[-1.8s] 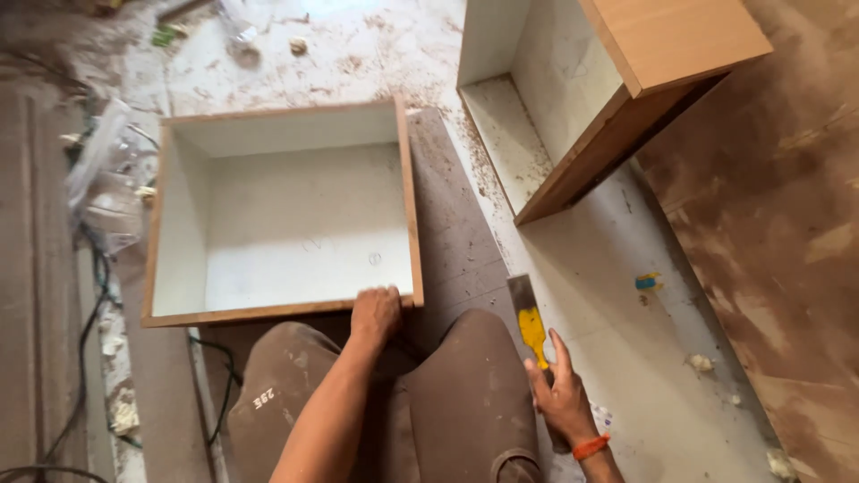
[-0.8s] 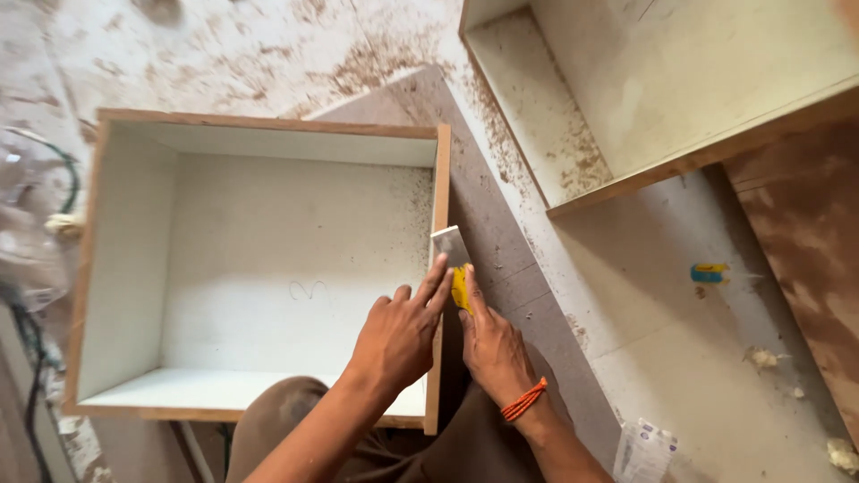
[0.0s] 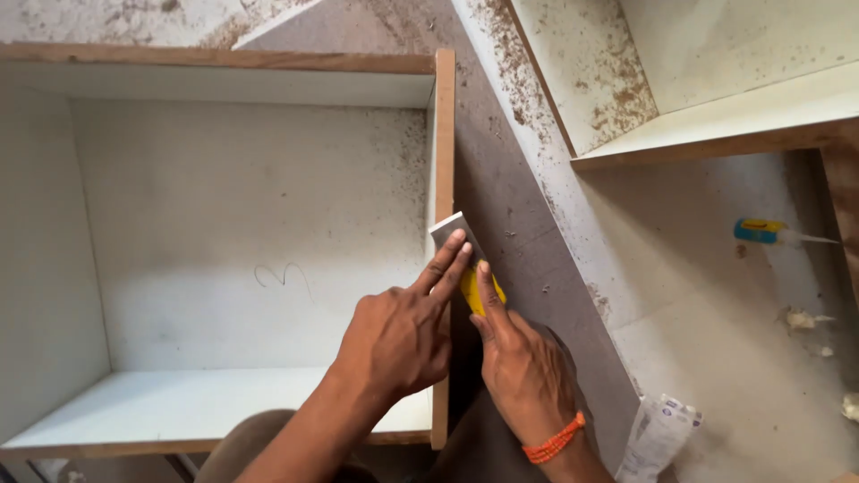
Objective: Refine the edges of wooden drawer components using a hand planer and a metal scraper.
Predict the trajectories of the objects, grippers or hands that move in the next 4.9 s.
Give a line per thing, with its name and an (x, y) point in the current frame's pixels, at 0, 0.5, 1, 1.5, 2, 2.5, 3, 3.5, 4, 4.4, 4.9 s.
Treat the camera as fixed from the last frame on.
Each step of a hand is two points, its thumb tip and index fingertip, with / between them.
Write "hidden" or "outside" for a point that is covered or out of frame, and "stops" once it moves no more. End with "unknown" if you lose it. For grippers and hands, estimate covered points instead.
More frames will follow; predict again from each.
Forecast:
metal scraper with yellow grip: (479, 286) (480, 294) (480, 295) (478, 288) (478, 274) (484, 273) (481, 257) (490, 255) (487, 254) (481, 241) (485, 258)
left hand: (437, 329)/(460, 247) (442, 339)/(461, 249) (446, 344)/(460, 248) (441, 338)/(459, 245) (439, 333)/(458, 238) (441, 324)/(459, 222) (442, 317)/(463, 213) (442, 297)/(468, 197) (433, 294)/(464, 195) (432, 289)/(464, 194) (438, 298)/(464, 204)
right hand: (480, 327)/(490, 259) (478, 332)/(490, 267) (484, 328)/(488, 270) (477, 326)/(485, 264) (481, 313)/(488, 250) (483, 307)/(487, 247) (482, 293)/(489, 232) (487, 286)/(489, 223) (485, 288)/(494, 225) (486, 281)/(493, 217) (485, 286)/(489, 224)

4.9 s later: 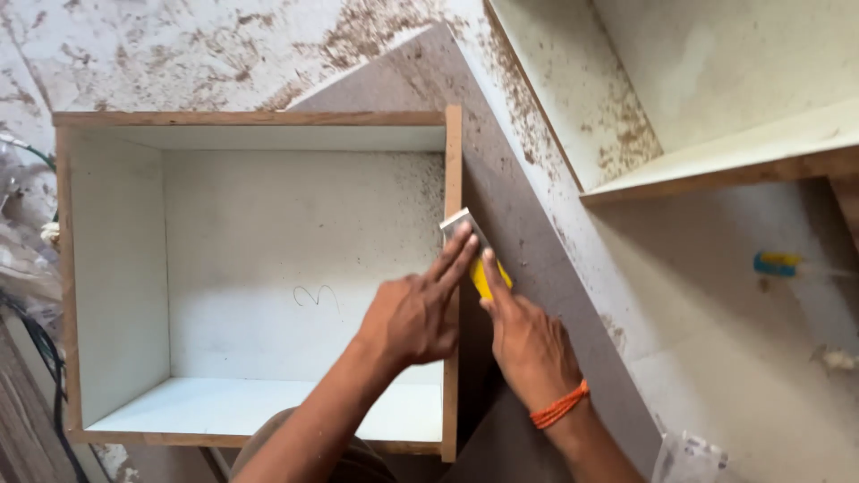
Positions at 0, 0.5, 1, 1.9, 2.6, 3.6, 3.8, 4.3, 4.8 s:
metal scraper with yellow grip: (487, 275) (484, 241) (478, 239) (482, 236) (481, 237) (486, 199) (485, 204) (486, 199) (479, 190)
left hand: (445, 309)/(469, 227) (444, 295)/(466, 208) (441, 284)/(460, 187) (448, 278)/(467, 184) (445, 276)/(468, 183) (453, 258)/(469, 162) (451, 250)/(467, 157) (452, 243)/(471, 147) (449, 244)/(466, 146)
right hand: (488, 302)/(492, 246) (490, 275)/(491, 215) (480, 262)/(480, 208) (484, 258)/(484, 206) (480, 256)/(486, 205) (486, 227)/(489, 175) (485, 230)/(490, 180) (490, 218)/(489, 167) (477, 212)/(483, 164)

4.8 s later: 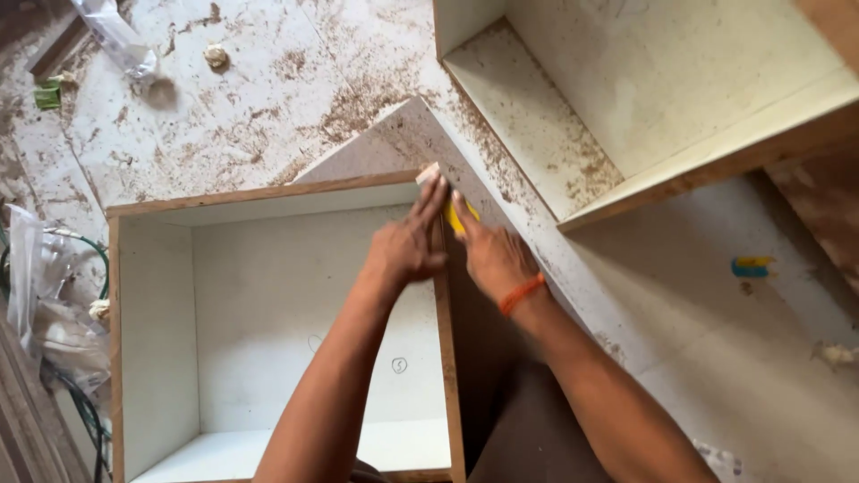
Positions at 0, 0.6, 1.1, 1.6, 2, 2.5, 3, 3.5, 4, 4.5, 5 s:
white-lined wooden drawer marked 3: (285, 335) (285, 335) (285, 335) (285, 335) (285, 335) (285, 335) (285, 335) (285, 335) (285, 335) (269, 384) (248, 346)
metal scraper with yellow grip: (460, 215) (460, 217) (463, 219) (457, 222) (451, 209) (446, 206) (500, 253) (586, 348) (672, 423) (582, 397) (579, 394)
left hand: (442, 266)/(443, 179) (443, 263)/(442, 183) (437, 266)/(442, 186) (438, 263)/(438, 178) (434, 259)/(435, 177) (431, 252)/(430, 173) (435, 194)/(418, 139) (424, 154)/(416, 161) outside/(136, 429) outside/(264, 480) outside/(272, 457)
right hand: (462, 233)/(461, 191) (462, 234)/(462, 189) (466, 246)/(462, 201) (460, 243)/(456, 197) (455, 232)/(452, 190) (454, 232)/(448, 188) (495, 269)/(501, 220) (586, 368)/(597, 323) (691, 442)/(648, 404) (567, 410)/(583, 365) (562, 409)/(591, 369)

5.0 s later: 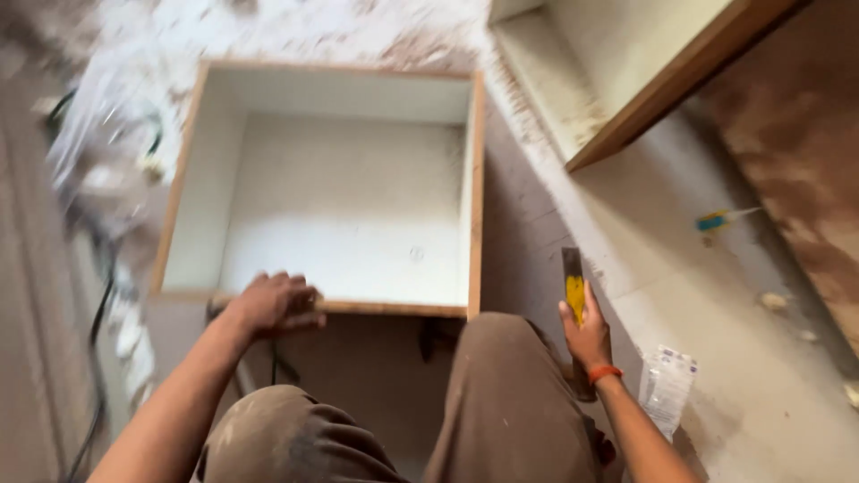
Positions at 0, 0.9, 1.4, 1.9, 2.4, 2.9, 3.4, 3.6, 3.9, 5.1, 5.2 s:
white-lined wooden drawer marked 3: (326, 188) (309, 193) stops
metal scraper with yellow grip: (576, 295) (463, 354) (466, 351) (464, 349) (470, 345) (468, 345) (465, 337) (475, 346) (478, 345) (474, 320) (476, 332)
left hand: (320, 317)/(315, 298) (315, 253)/(331, 225) (405, 379)/(449, 323) (407, 391)/(449, 321) (407, 397)/(445, 319) (415, 380)/(447, 297) (420, 392)/(451, 302) (420, 393)/(450, 308) (427, 392)/(459, 301) (421, 374)/(451, 293) (420, 372)/(452, 291)
right hand: (561, 303)/(589, 279) (455, 385)/(476, 336) (452, 383)/(470, 330) (451, 382)/(471, 330) (453, 375)/(470, 323) (453, 369)/(472, 319) (456, 366)/(470, 319) (462, 373)/(474, 326) (464, 370)/(477, 322) (463, 346)/(480, 301) (466, 352)/(480, 303)

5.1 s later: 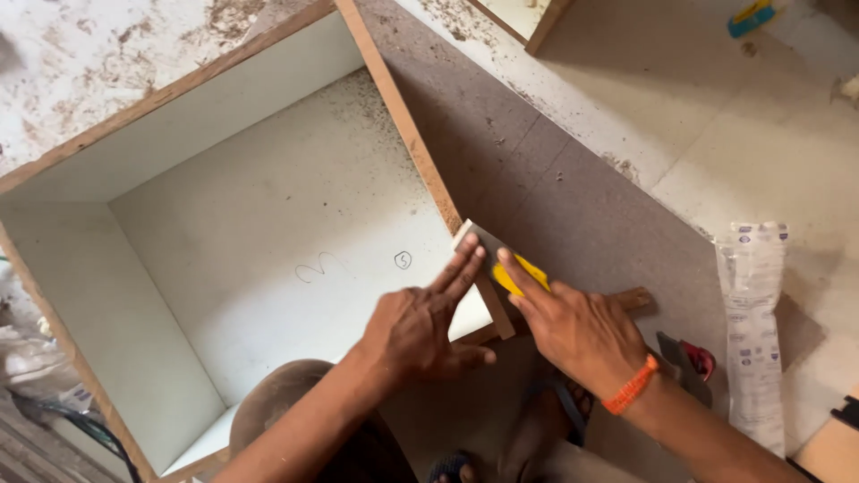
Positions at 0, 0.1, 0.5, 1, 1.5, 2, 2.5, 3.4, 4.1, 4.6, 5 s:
metal scraper with yellow grip: (518, 275) (528, 290) (534, 281) (529, 276) (521, 255) (510, 238) (499, 207) (500, 217) (479, 170) (469, 149) (474, 154)
left hand: (496, 372)/(474, 254) (495, 373)/(475, 257) (499, 375)/(487, 252) (495, 366)/(488, 245) (493, 364)/(487, 235) (482, 335)/(469, 208) (479, 325)/(467, 196) (471, 298)/(457, 173) (461, 265)/(443, 147) (452, 243)/(433, 118) (455, 246)/(434, 122)
right hand: (521, 309)/(513, 249) (528, 314)/(514, 251) (536, 315)/(522, 252) (531, 303)/(522, 239) (528, 295)/(517, 230) (511, 265)/(497, 205) (508, 249)/(494, 185) (496, 226)/(485, 166) (478, 194)/(458, 132) (471, 169)/(459, 111) (476, 171)/(457, 113)

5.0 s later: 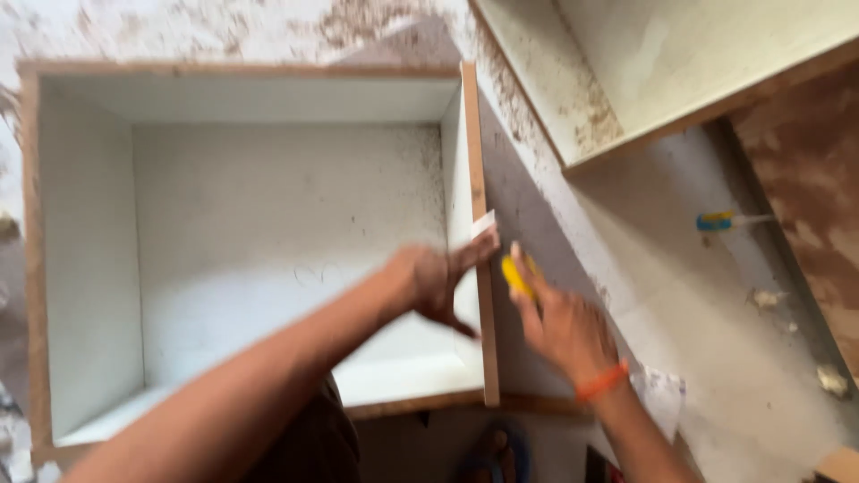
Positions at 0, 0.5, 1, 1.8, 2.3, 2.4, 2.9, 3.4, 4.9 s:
metal scraper with yellow grip: (519, 274) (518, 246) (530, 201) (579, 453) (500, 405) (503, 406) (507, 423) (506, 381) (497, 288)
left hand: (477, 339)/(495, 233) (476, 328)/(494, 220) (484, 184)/(478, 140) (481, 339)/(477, 328) (441, 429)/(476, 377) (450, 471)/(477, 380) outside/(498, 388) (451, 458)/(485, 344) (453, 364)/(478, 265)
right hand: (516, 287)/(519, 237) (513, 275)/(515, 227) (522, 217)/(530, 171) (567, 470)/(588, 434) (493, 439)/(506, 379) (492, 435)/(505, 374) (493, 444)/(509, 382) (495, 412)/(516, 355) (490, 320)/(503, 269)

